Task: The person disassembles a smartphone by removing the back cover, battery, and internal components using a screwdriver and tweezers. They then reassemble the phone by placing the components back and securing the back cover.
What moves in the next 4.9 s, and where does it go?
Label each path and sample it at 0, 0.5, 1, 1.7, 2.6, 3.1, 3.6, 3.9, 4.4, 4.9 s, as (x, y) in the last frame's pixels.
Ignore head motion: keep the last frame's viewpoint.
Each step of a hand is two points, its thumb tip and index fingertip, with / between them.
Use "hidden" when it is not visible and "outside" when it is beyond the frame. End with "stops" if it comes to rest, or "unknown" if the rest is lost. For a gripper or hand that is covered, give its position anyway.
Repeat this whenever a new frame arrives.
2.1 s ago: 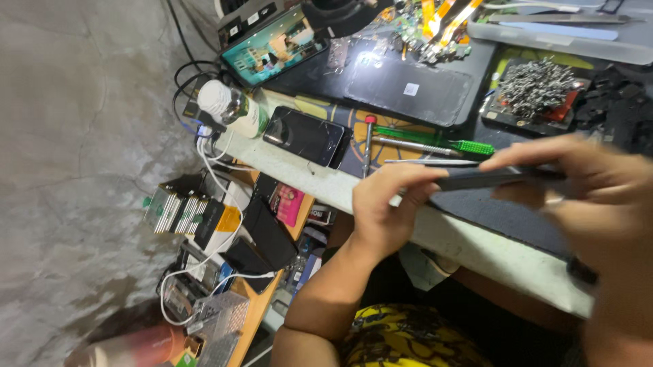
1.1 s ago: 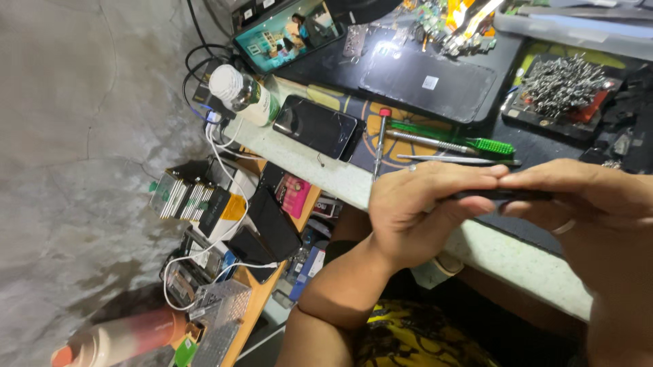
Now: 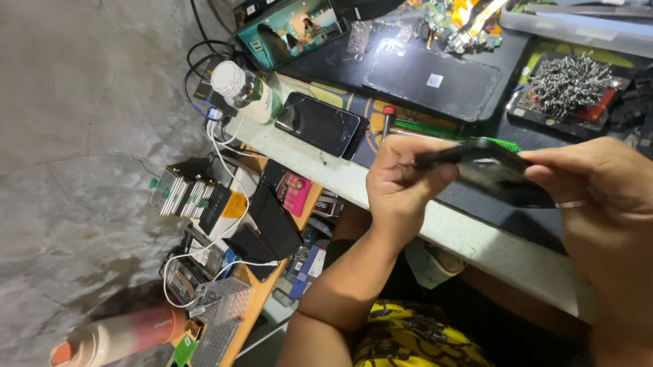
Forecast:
opened black smartphone body: (492, 173) (476, 185) (481, 190) (535, 177) (537, 166) (545, 152) (548, 182) (547, 182) (525, 187) (521, 195)
left hand: (458, 166)/(435, 147) (441, 180)/(446, 165) (462, 191)/(464, 177) (473, 175)/(474, 169) (476, 176)/(478, 159) (469, 190)/(477, 170) (477, 212)/(488, 192) (475, 213)/(488, 194) (470, 197)/(468, 203) (463, 188)/(471, 205)
right hand: (519, 169)/(524, 156) (499, 193)/(507, 174) (497, 200)/(503, 185) (556, 181)/(558, 170) (605, 169)/(585, 159) (611, 132)/(592, 138) (621, 126)/(639, 87) (611, 127)/(647, 90) (582, 126)/(613, 89) (572, 134)/(603, 94)

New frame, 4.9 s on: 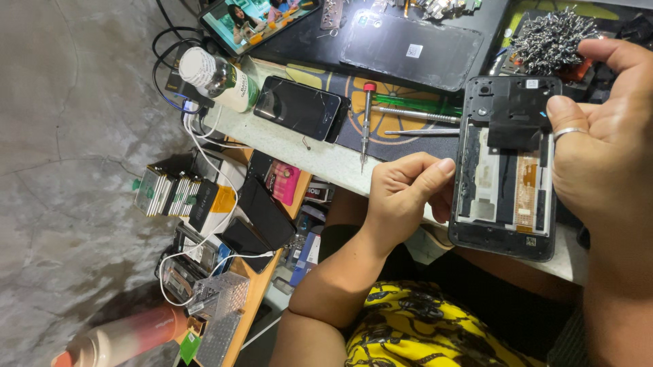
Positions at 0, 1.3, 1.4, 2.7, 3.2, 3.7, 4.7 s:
opened black smartphone body: (506, 168) (466, 176) (464, 174) (464, 179) (465, 184) stops
metal tweezers: (426, 133) (426, 133) (426, 133) (454, 111) (370, 195) (407, 206) (405, 213)
left hand: (445, 166)/(456, 183) (438, 142)/(435, 137) (397, 124)/(395, 122) (392, 129)/(401, 120) (421, 183)/(421, 175) (436, 182)/(437, 172) (434, 180)/(437, 175)
right hand: (555, 98)/(586, 51) (481, 165)/(493, 141) (471, 181)/(470, 140) (483, 184)/(475, 153) (493, 219)/(475, 149) (490, 219)/(470, 154) (489, 220)/(468, 159)

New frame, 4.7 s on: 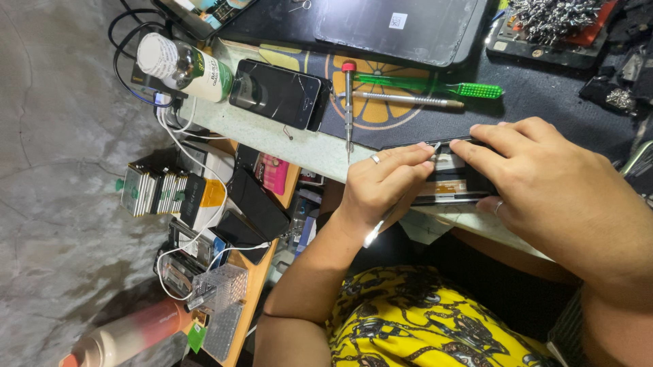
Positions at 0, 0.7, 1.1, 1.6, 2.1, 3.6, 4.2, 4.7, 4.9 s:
metal tweezers: (394, 207) (390, 214) (389, 219) (388, 213) (395, 203) (400, 193) (435, 134) (439, 122) (439, 122)
left hand: (425, 168)/(427, 164) (423, 168)/(425, 164) (428, 167)/(432, 162) (427, 170)/(423, 166) (438, 164)/(427, 165) (438, 163)/(438, 160) (421, 129)/(404, 119) (419, 102)/(415, 82) (396, 65)/(411, 25)
right hand: (487, 208)/(462, 143) (488, 210)/(462, 141) (490, 207)/(463, 141) (485, 209)/(480, 136) (488, 207)/(487, 141) (492, 209)/(468, 141) (492, 203)/(455, 140) (489, 205)/(461, 140) (486, 207)/(464, 140)

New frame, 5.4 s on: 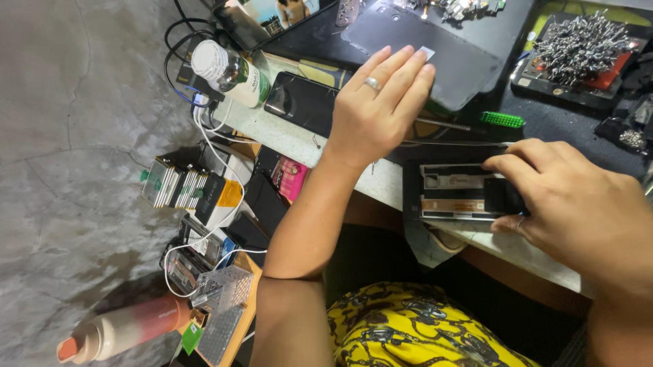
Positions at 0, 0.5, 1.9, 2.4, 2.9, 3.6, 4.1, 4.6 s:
opened black smartphone body: (473, 193) (434, 195) stops
black phone back cover: (421, 55) (501, 169) (485, 182) (480, 189) (494, 186) (516, 181) (485, 188) (473, 168)
left hand: (421, 83)/(428, 65) (470, 216)/(472, 217) (429, 139)/(420, 127) (426, 141)/(411, 135) (415, 129)/(405, 106) (427, 240)/(447, 233) (450, 175)/(457, 144) (453, 171)/(460, 153)
right hand: (495, 229)/(493, 161) (526, 156)/(524, 105) (492, 183)/(489, 125) (490, 187)/(486, 129) (503, 163)/(499, 113) (528, 150)/(521, 106) (507, 165)/(496, 128) (504, 151)/(509, 138)

